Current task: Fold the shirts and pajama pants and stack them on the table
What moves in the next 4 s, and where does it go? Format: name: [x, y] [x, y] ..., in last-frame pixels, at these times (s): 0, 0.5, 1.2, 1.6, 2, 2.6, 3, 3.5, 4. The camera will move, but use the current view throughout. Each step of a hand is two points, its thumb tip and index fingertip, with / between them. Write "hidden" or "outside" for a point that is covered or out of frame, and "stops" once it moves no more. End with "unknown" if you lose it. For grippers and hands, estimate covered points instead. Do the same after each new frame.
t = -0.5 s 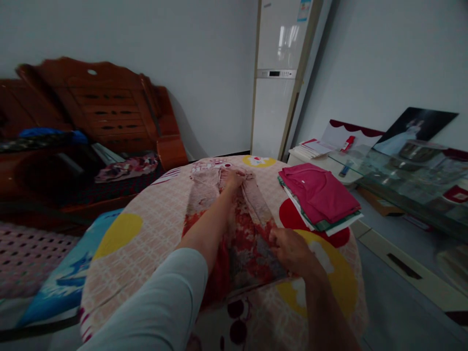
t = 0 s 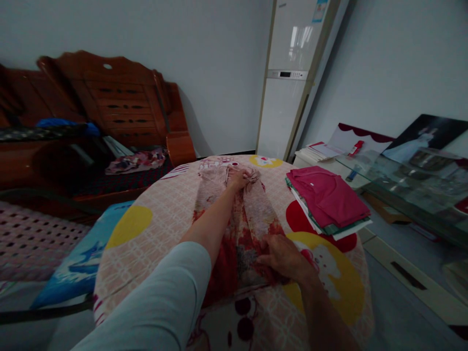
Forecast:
pink and red floral shirt: [243, 226] [243, 227] [240, 227] [230, 230] [235, 223] stops
left hand: [246, 181]/[248, 176] [254, 179]/[247, 175] [240, 173]/[240, 169] [209, 186]/[213, 182] [197, 203]/[197, 203] [200, 199]/[197, 199] [200, 191]/[196, 193] [207, 194]/[206, 186] [234, 231]/[232, 215]
right hand: [263, 262]/[262, 253] [257, 258]/[261, 255] [249, 254]/[254, 259] [256, 273]/[256, 269] [258, 242]/[259, 246] [230, 268]/[227, 271] [229, 271]/[226, 272] [243, 243]/[242, 247] [266, 227]/[264, 229]

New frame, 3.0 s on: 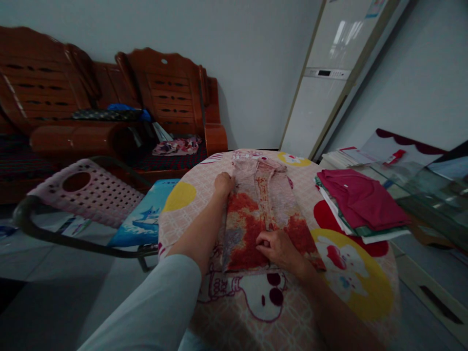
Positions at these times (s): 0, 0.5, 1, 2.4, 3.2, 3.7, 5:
pink and red floral shirt: [263, 211] [262, 210] [265, 210] [264, 197] [261, 189] [265, 219] [264, 231]
left hand: [233, 178]/[229, 179] [240, 180]/[239, 174] [263, 216]/[262, 203] [248, 213]/[259, 212] [248, 212]/[255, 211] [259, 264]/[267, 272] [238, 172]/[237, 174]
right hand: [259, 248]/[256, 248] [275, 226]/[272, 230] [294, 217]/[292, 219] [304, 217]/[292, 216] [287, 215]/[283, 218] [304, 274]/[302, 278] [284, 181]/[283, 182]

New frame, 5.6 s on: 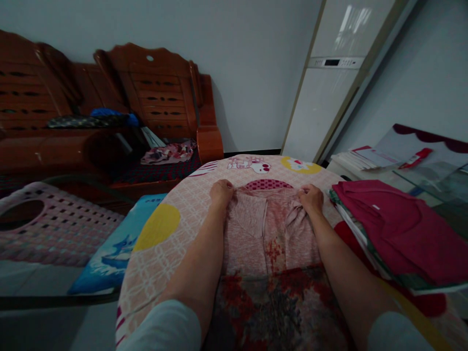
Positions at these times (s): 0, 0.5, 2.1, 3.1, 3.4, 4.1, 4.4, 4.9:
left hand: [231, 189]/[231, 188] [229, 188]/[228, 188] [225, 188]/[232, 187] [231, 181]/[231, 181] [230, 188]/[231, 185] [238, 192]/[236, 189] [282, 189]/[283, 190] [275, 201]/[279, 201]
right hand: [301, 192]/[300, 191] [304, 193]/[301, 192] [271, 199]/[270, 199] [271, 200]/[269, 201] [269, 202]/[266, 203] [288, 189]/[282, 188] [302, 201]/[295, 201] [305, 182]/[302, 181]

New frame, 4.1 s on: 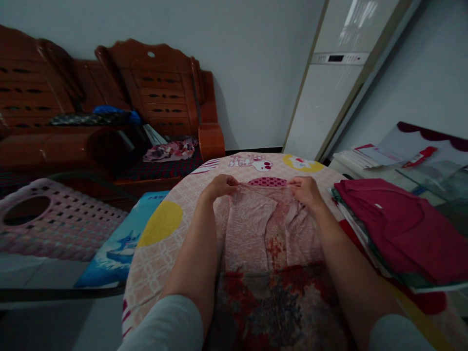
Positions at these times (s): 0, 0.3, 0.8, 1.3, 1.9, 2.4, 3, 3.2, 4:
pink and red floral shirt: [271, 257] [276, 258] [277, 259] [277, 260] [277, 260] [275, 261] [276, 260] [277, 260] [276, 281]
left hand: [239, 190]/[238, 187] [283, 187]/[285, 188] [276, 199]/[281, 199] [281, 202]/[288, 196] [264, 202]/[271, 195] [263, 198]/[267, 194] [259, 196]/[258, 190] [249, 193]/[249, 188] [250, 273]/[249, 258]
right hand: [289, 187]/[284, 186] [304, 200]/[296, 200] [306, 180]/[303, 180] [310, 192]/[301, 188] [306, 193]/[295, 187] [298, 189]/[295, 189] [280, 198]/[276, 189] [278, 199]/[276, 189] [300, 273]/[294, 257]

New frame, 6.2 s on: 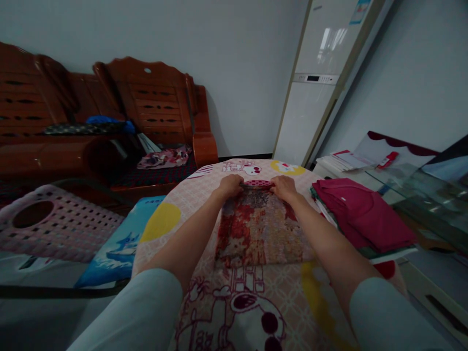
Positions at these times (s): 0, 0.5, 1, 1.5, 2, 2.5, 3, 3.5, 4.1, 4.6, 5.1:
pink and red floral shirt: [260, 226] [258, 228] [258, 229] [260, 229] [260, 224] [262, 236] stops
left hand: [241, 189]/[242, 186] [251, 210]/[254, 198] [237, 194]/[239, 188] [234, 190]/[232, 187] [227, 188]/[228, 184] [221, 236]/[232, 228] [234, 250]/[240, 246] [248, 225]/[254, 217] [249, 230]/[253, 215] [257, 239]/[262, 221] [257, 239]/[262, 223]
right hand: [272, 189]/[272, 187] [266, 207]/[265, 196] [274, 196]/[273, 190] [279, 194]/[277, 191] [291, 192]/[287, 190] [303, 235]/[296, 232] [309, 240]/[302, 240] [288, 234]/[288, 234] [294, 224]/[288, 224] [271, 231]/[268, 218] [273, 231]/[270, 218]

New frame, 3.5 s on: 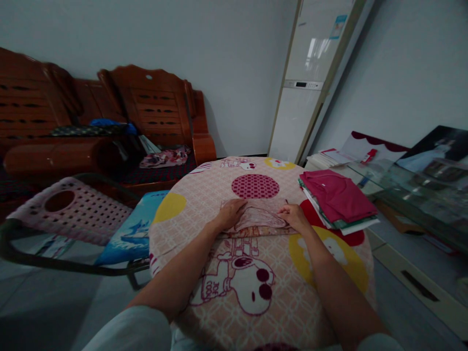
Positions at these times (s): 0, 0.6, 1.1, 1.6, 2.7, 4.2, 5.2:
left hand: [244, 209]/[249, 203] [245, 213]/[248, 202] [252, 220]/[256, 206] [252, 220]/[256, 208] [225, 202]/[221, 207] [223, 201]/[224, 197] [242, 212]/[242, 201]
right hand: [278, 215]/[278, 215] [282, 205]/[278, 206] [264, 214]/[261, 204] [265, 214]/[263, 204] [287, 207]/[285, 206] [285, 202]/[286, 206] [274, 206]/[268, 201]

